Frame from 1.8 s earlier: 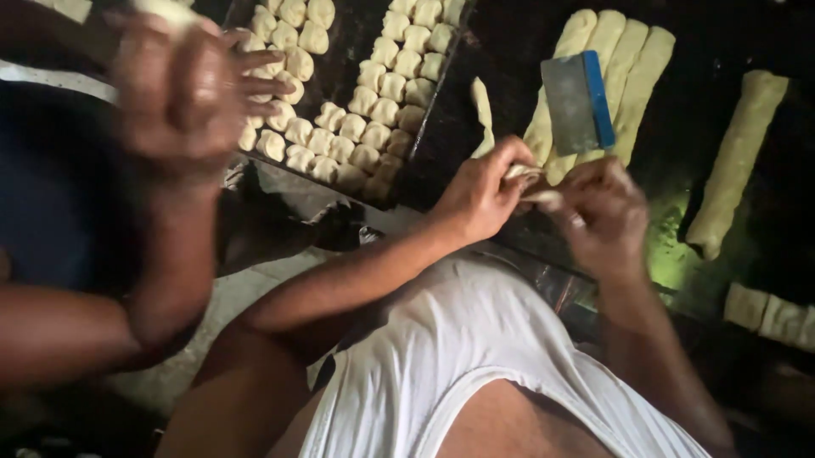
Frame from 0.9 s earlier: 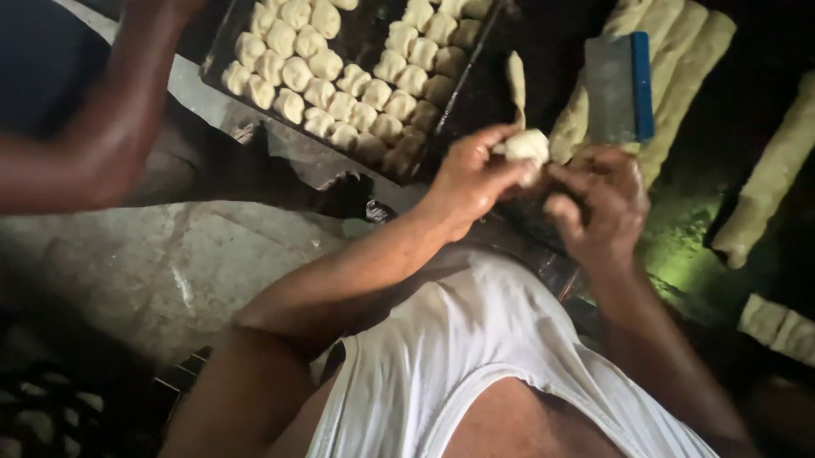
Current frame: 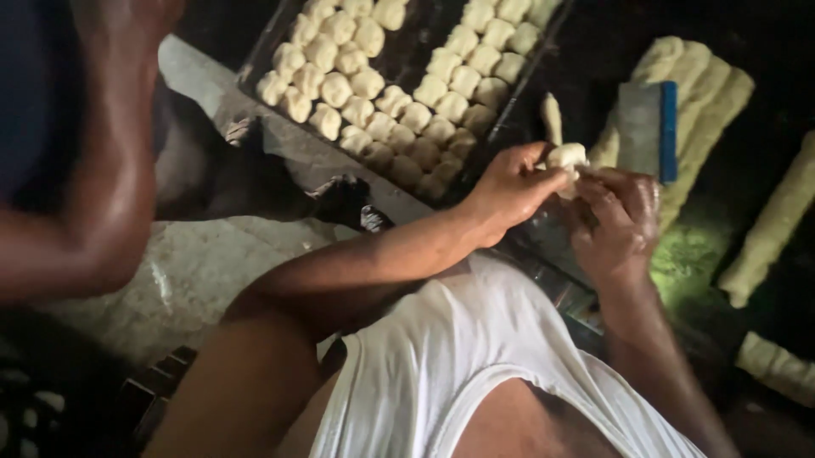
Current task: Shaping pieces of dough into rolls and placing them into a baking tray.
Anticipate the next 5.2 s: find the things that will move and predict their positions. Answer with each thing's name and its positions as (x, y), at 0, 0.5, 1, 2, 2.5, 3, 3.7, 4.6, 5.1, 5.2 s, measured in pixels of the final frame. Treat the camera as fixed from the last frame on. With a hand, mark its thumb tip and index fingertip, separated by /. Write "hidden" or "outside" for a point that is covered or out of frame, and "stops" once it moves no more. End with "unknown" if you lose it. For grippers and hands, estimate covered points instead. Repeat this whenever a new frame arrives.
dough piece: (567, 160) (504, 159) (448, 87) hidden hidden (315, 39) stops
dough piece: (758, 355) hidden hidden (682, 366) (522, 129) (530, 157) (560, 185) (512, 156) (417, 56) (405, 45)
left hand: (566, 174)/(570, 163) (492, 151)/(483, 116) (413, 91)/(413, 76) (592, 286)/(611, 254) (517, 143)/(517, 116) (528, 166)/(531, 158) (562, 177)/(570, 161) (516, 171)/(522, 156) (395, 116)/(361, 49) (383, 119)/(366, 65)
right hand: (568, 200)/(578, 178) (504, 165)/(496, 139) (449, 96)/(447, 87) (689, 370)/(709, 364) (497, 198)/(506, 178) (532, 201)/(534, 184) (567, 210)/(577, 196) (530, 182)/(535, 171) (430, 60)/(438, 49) (412, 46)/(423, 40)

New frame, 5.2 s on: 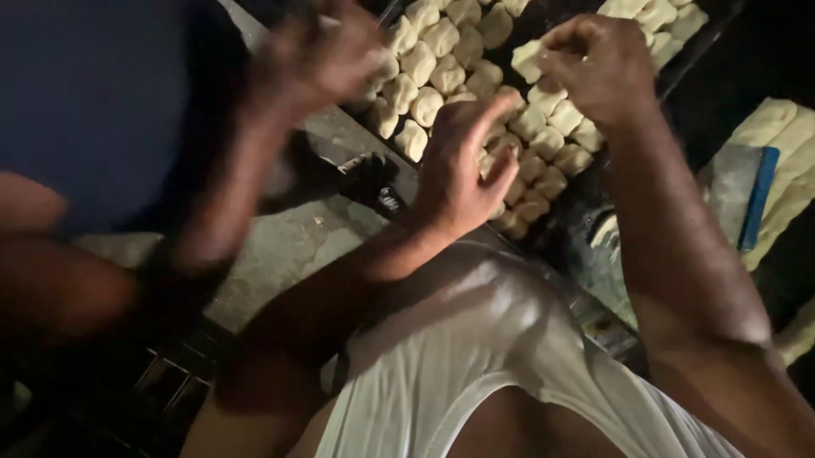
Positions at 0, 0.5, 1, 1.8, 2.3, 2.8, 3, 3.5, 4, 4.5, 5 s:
dough piece: (528, 60) hidden hidden outside stops
dough piece: hidden hidden outside (646, 256) (558, 165) (505, 154) (492, 119) (464, 72) outside outside outside
left hand: (511, 147)/(511, 93) (564, 222)/(596, 199) (683, 295)/(716, 286) (635, 236)/(642, 220) (536, 178)/(517, 173) (503, 152)/(502, 109) (492, 127)/(513, 110) (469, 87)/(463, 29) (420, 59)/(420, 15) (444, 90)/(454, 63) (536, 168)/(561, 152)
right hand: (537, 62)/(546, 55) (726, 196)/(720, 184) outside (638, 264)/(658, 262) (612, 235)/(619, 225) (532, 133)/(545, 116) (494, 165)/(507, 136) (488, 73)/(492, 49) outside (639, 44)/(642, 31) (762, 396)/(754, 390)

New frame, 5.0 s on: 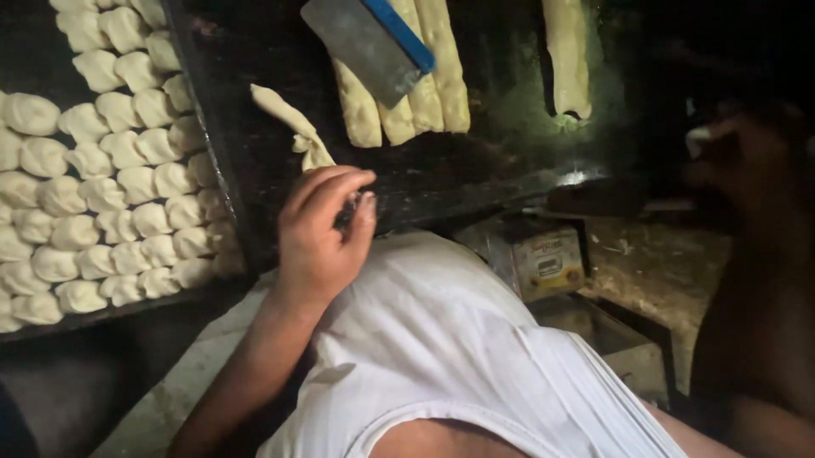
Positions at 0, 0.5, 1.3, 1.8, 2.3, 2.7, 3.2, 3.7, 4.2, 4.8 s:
dough piece: (699, 140) (407, 175) (303, 165) (279, 111) (303, 98) (281, 108) (226, 107) (154, 47) stops
long dough strip: (446, 57) (446, 57) (446, 57) (446, 57) (446, 57) (446, 57) (446, 57) (469, 7) outside (656, 184)
left hand: (365, 194)/(364, 171) (405, 189)/(409, 168) (282, 193)/(254, 158) (291, 128)/(271, 101) (312, 109)/(291, 88) (275, 122)/(273, 107) (203, 133)/(141, 99) (152, 135)/(104, 109) (274, 120)/(256, 85) (510, 141)/(538, 104)
right hand: (717, 133)/(708, 133) (417, 179)/(420, 158) (304, 168)/(292, 151) (347, 154)/(335, 144) (379, 170)/(372, 161) (310, 125)/(283, 118) (212, 100)/(189, 89) outside outside (742, 164)/(742, 147)

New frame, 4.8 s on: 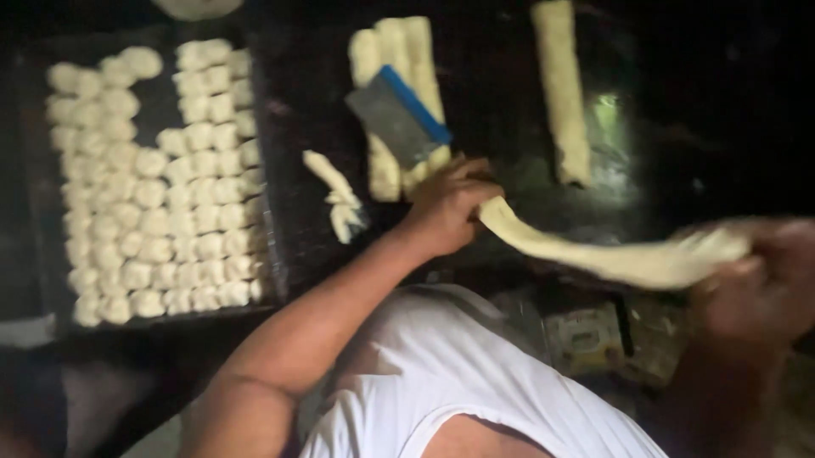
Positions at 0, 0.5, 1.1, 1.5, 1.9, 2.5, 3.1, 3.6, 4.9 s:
long dough strip: (611, 261) (644, 212) (595, 219) (545, 236) (513, 256) (467, 211) (467, 211) hidden hidden
metal dough scraper with blue handle: (399, 117) (399, 117) (399, 117) (399, 117) (399, 117) (399, 90) (482, 207) (575, 176) (362, 108)
dough piece: hidden hidden hidden hidden hidden hidden (400, 211) (400, 211) (424, 189)
left hand: (482, 208)/(504, 177) (563, 224)/(547, 224) (493, 229)/(487, 232) (446, 232)/(435, 212) (402, 248)/(391, 232) (336, 234)/(324, 226) (381, 236)/(375, 224) (380, 220)/(374, 204) (393, 213)/(392, 196)
right hand: (708, 236)/(709, 218) (688, 217)/(703, 189) (573, 238)/(586, 204) (501, 251)/(516, 216) (450, 272)/(464, 231) (423, 107)/(442, 74) (496, 186)/(513, 168) (579, 161)/(592, 157) (422, 213)/(414, 188)

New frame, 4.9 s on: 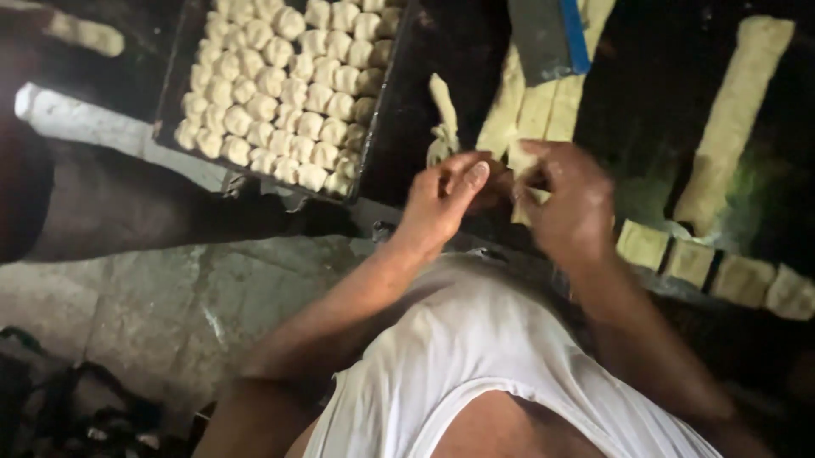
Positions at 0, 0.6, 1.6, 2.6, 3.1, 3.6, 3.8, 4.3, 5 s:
dough piece: (525, 165) (462, 193) (451, 166) hidden hidden hidden hidden hidden hidden
dough piece: (508, 166) (508, 166) (508, 166) (508, 166) (508, 166) (492, 207) (428, 114) (441, 130) (443, 169)
left hand: (484, 176)/(488, 161) (460, 177)/(474, 172) (445, 172)/(455, 151) (366, 125)/(363, 107) (395, 139)/(392, 122) (495, 208)/(497, 189) (459, 121)/(453, 106) (455, 137)/(460, 120) (469, 157)/(478, 141)
right hand: (513, 187)/(517, 159) (465, 222)/(472, 191) (453, 191)/(447, 172) unknown

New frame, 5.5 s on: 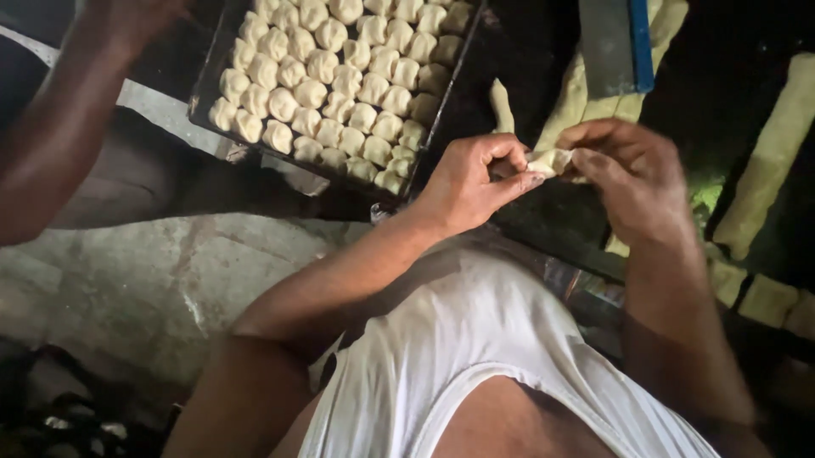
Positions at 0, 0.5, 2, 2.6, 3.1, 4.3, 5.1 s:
dough piece: (549, 163) (513, 145) hidden hidden hidden hidden hidden
dough piece: (658, 242) (658, 242) hidden (565, 247) (433, 74) (480, 166) (415, 139)
left hand: (539, 178)/(519, 173) (506, 154)/(513, 141) (316, 124)/(309, 107) (450, 216)/(457, 179) (443, 88)/(431, 68) (455, 164)/(459, 163) (420, 146)/(420, 121)
right hand: (578, 159)/(576, 143) (534, 166)/(529, 166) outside (557, 264)/(563, 254) (421, 151)/(424, 133) (489, 161)/(489, 147) (435, 194)/(424, 186)

